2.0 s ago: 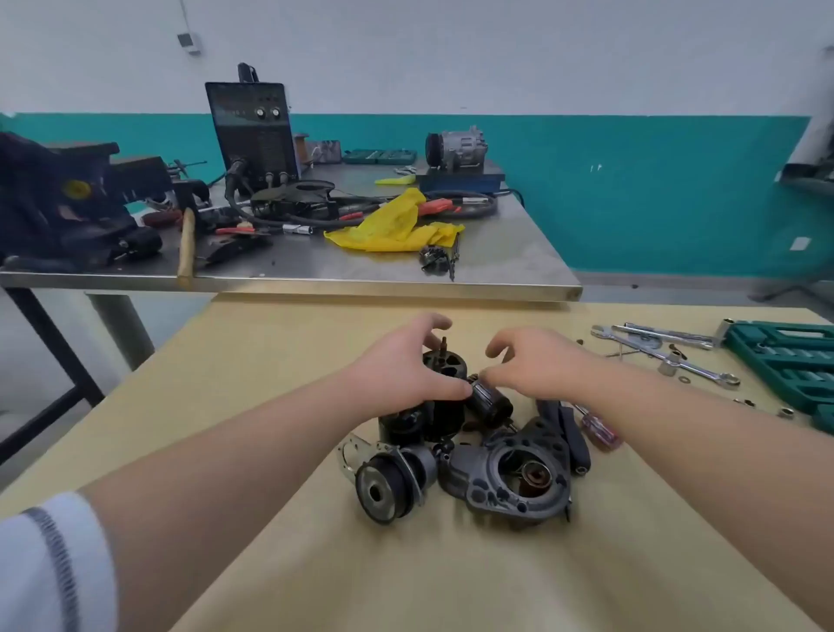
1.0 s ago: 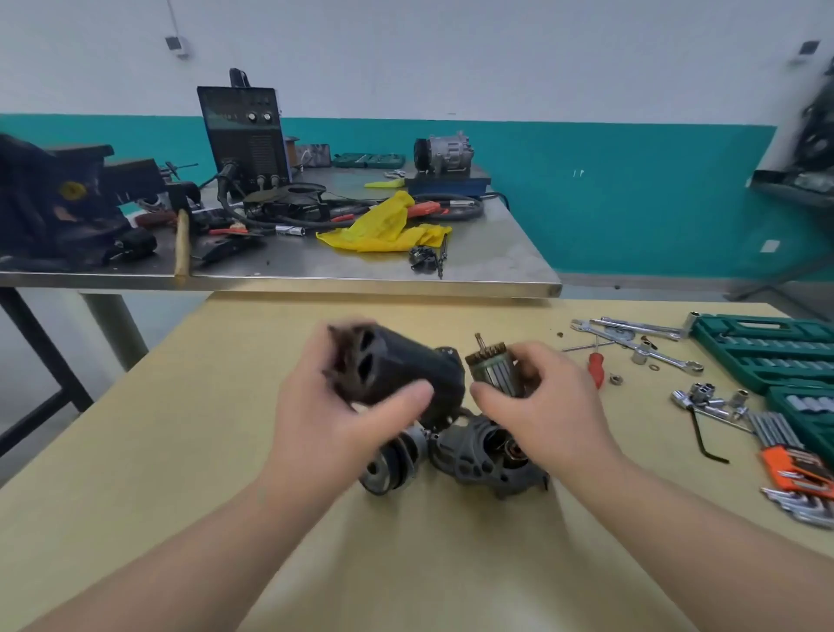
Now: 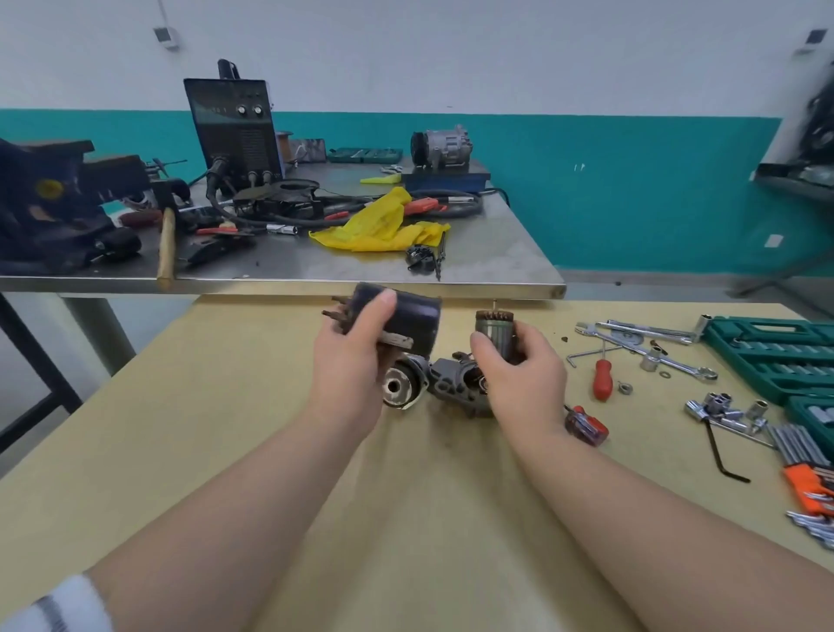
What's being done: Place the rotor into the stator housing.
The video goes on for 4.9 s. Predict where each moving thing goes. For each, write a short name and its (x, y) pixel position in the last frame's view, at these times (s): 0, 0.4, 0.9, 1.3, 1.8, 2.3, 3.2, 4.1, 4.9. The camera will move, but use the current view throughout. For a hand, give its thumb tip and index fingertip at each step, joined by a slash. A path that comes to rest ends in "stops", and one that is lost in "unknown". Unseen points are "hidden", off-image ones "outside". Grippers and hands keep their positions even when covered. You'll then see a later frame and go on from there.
black cylindrical stator housing: (394, 319) (348, 429) (322, 422) (357, 431) (386, 451) (394, 453) (371, 415) (309, 398) (325, 409)
rotor with copper windings: (495, 336) (472, 447) (449, 469) (463, 463) (453, 470) (453, 466) (423, 483) (398, 435) (294, 375)
left hand: (395, 298)/(386, 303) (311, 384)/(363, 390) (307, 397)/(356, 404) (331, 392)/(373, 402) (384, 413)/(403, 420) (387, 418)/(414, 419) (323, 388)/(388, 395) (270, 367)/(316, 376) (302, 370)/(360, 392)
right hand: (476, 335)/(487, 330) (448, 461)/(457, 431) (436, 492)/(457, 443) (449, 496)/(466, 445) (439, 502)/(452, 453) (440, 494)/(461, 442) (441, 485)/(460, 421) (432, 398)/(446, 418) (316, 305)/(344, 325)

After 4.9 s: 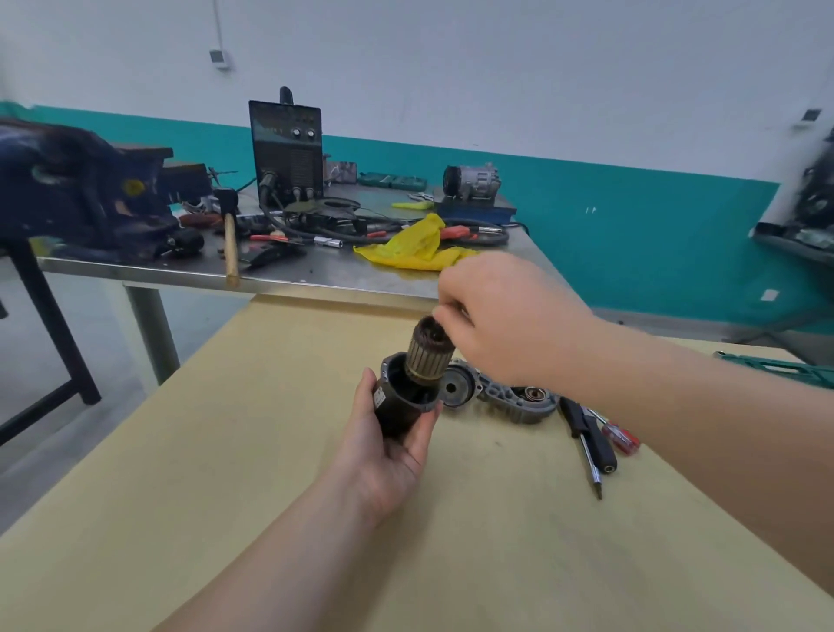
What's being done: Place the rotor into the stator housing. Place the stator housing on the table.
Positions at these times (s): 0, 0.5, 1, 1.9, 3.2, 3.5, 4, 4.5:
black cylindrical stator housing: (404, 397) (415, 403) (406, 386) (394, 392) (375, 368) (376, 368) (385, 360) (385, 360)
rotor with copper windings: (429, 353) (421, 379) (411, 380) hidden hidden hidden hidden hidden
left hand: (386, 361)/(429, 387) (403, 366)/(444, 389) (385, 358)/(430, 377) (377, 359)/(389, 363) (412, 355)/(363, 352) (405, 350)/(358, 359) (478, 362)/(452, 345) (461, 406)/(455, 361)
right hand: (435, 302)/(459, 320) (424, 350)/(437, 358) (490, 307)/(497, 328) (469, 446)/(474, 456) (469, 443)/(462, 444) (473, 442)/(462, 444) (469, 434)/(476, 453) (475, 428)/(480, 448)

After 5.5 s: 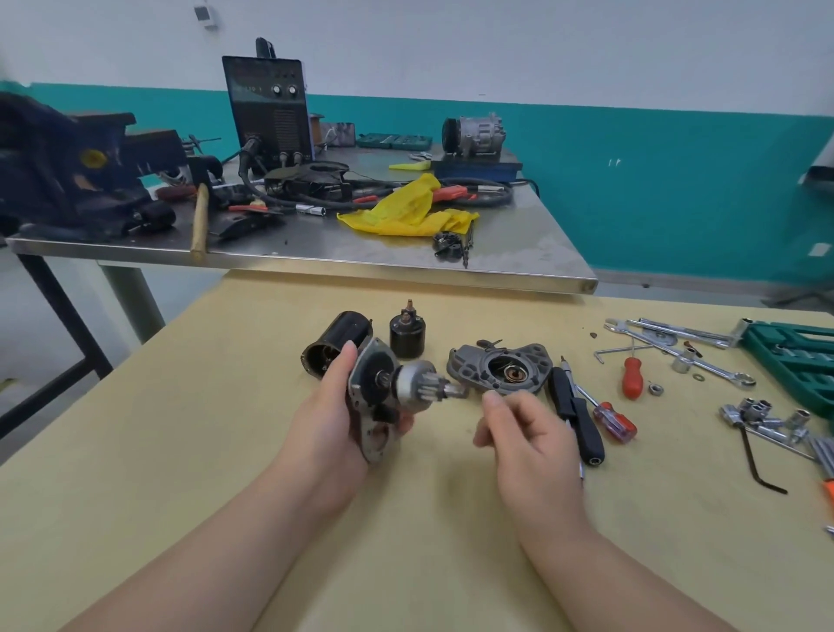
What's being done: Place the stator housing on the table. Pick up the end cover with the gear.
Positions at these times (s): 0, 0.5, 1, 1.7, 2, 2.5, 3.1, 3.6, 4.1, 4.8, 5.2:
silver end cover with pinion gear: (391, 391) (373, 395) (359, 389) (352, 385) (345, 383) (343, 383) (342, 382) (343, 387) (357, 387) stops
gray cast metal drive housing: (500, 367) (500, 367) (500, 367) (500, 367) (500, 367) (500, 367) (492, 345) (528, 282) (520, 318) stops
wire coil spring: (513, 373) (513, 373) (498, 343) (495, 325) hidden hidden hidden hidden hidden hidden hidden
left hand: (357, 343)/(401, 363) (344, 350)/(408, 379) (336, 346)/(395, 369) (331, 343)/(387, 361) (323, 343)/(380, 354) (326, 344)/(377, 354) (327, 344)/(379, 352) (324, 344)/(377, 359) (337, 341)/(392, 363) stops
right hand: (488, 394)/(486, 436) (475, 371)/(501, 327) (490, 354)/(486, 336) (480, 331)/(487, 339) (405, 391)/(404, 403) (455, 380)/(471, 311) (485, 381)/(479, 318) (489, 292)/(515, 259) (486, 335)/(513, 297) (473, 380)/(481, 362) (528, 382)/(512, 366)

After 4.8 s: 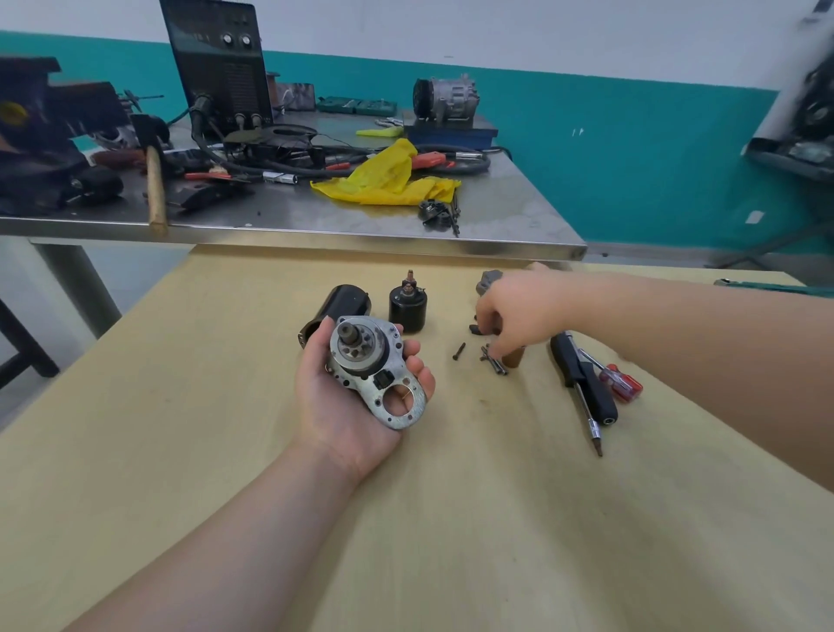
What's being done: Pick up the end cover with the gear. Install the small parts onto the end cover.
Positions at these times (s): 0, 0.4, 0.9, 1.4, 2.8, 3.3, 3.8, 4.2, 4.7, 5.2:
silver end cover with pinion gear: (369, 362) (369, 361) (369, 360) (371, 361) hidden hidden (406, 389) (410, 391) (426, 396) (434, 393)
copper-colored plunger: (513, 353) (534, 351) (546, 346) stops
small black plug: hidden hidden hidden hidden hidden (471, 398) (510, 402) (506, 405) (482, 425) (478, 425)
right hand: (482, 350)/(487, 332) (535, 349)/(516, 334) (523, 334)/(510, 340) (517, 339)/(505, 339) unknown

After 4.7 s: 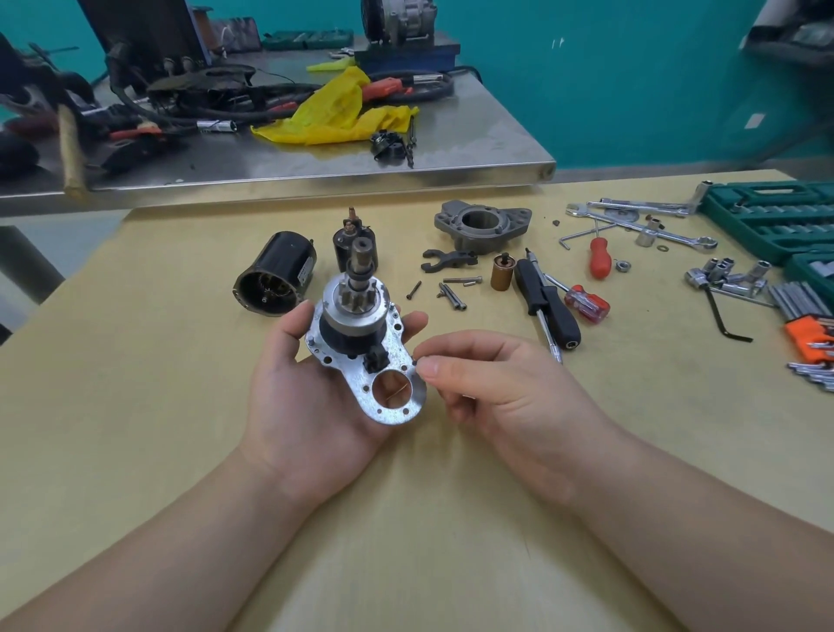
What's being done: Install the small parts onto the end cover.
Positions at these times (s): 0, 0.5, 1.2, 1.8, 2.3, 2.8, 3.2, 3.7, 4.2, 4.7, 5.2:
silver end cover with pinion gear: (362, 339) (372, 335) (360, 330) (355, 333) (352, 335) (382, 339) (424, 368) (421, 371) (435, 363) (445, 354) (455, 351)
small black plug: (416, 361) (418, 362) (419, 341) (421, 343) (417, 346) hidden hidden hidden hidden hidden hidden
left hand: (325, 307)/(391, 311) (338, 305)/(405, 310) (343, 311)/(405, 309) (342, 314)/(399, 312) (332, 313)/(393, 305) (350, 315)/(397, 298) (396, 317)/(415, 291) (419, 340)/(432, 327) (409, 340)/(420, 317) (403, 285)/(395, 255) (371, 255)/(342, 199)
right hand: (422, 373)/(411, 361) (423, 366)/(419, 354) (444, 337)/(436, 353) (442, 339)/(452, 380) (441, 342)/(446, 378) (420, 345)/(410, 391) (447, 316)/(444, 322) (446, 325)/(474, 293) (451, 312)/(429, 300) (456, 299)/(429, 311) (466, 291)/(436, 314)

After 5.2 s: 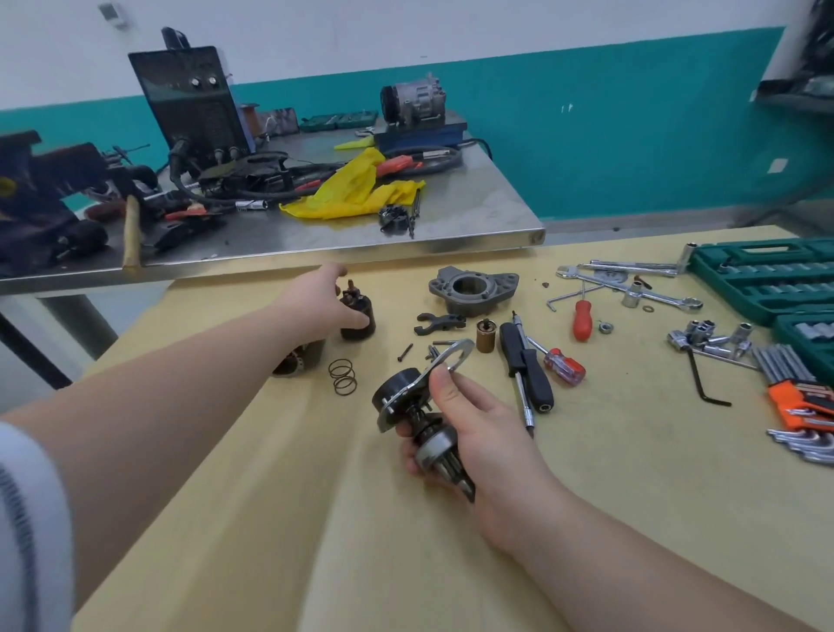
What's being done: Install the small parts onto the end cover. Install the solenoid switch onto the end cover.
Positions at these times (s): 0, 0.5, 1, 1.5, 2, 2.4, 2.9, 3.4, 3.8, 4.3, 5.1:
silver end cover with pinion gear: (421, 417) (422, 417) (407, 430) (398, 438) (383, 481) (379, 498) (377, 499) (382, 502) (406, 493) (389, 518) (377, 504)
black solenoid switch: (354, 314) (355, 270) (321, 383) (312, 374) (319, 394) (336, 409) (332, 420) (337, 428) (344, 434) (346, 434) (353, 427)
left hand: (368, 320)/(345, 271) (359, 259)/(344, 257) (297, 383)/(353, 363) (326, 411)/(335, 343) (322, 401)/(319, 337) (346, 426)/(327, 360) (338, 437)/(325, 371) (347, 454)/(346, 394) (361, 457)/(368, 382) (386, 420)/(386, 416) (350, 407)/(361, 430)
right hand: (429, 363)/(406, 383) (429, 362)/(405, 385) (409, 380)/(389, 394) (401, 384)/(386, 393) (372, 421)/(366, 425) (370, 431)/(362, 444) (367, 440)/(365, 452) (367, 455)/(368, 448) (388, 447)/(381, 437) (366, 455)/(384, 473) (360, 420)/(392, 470)

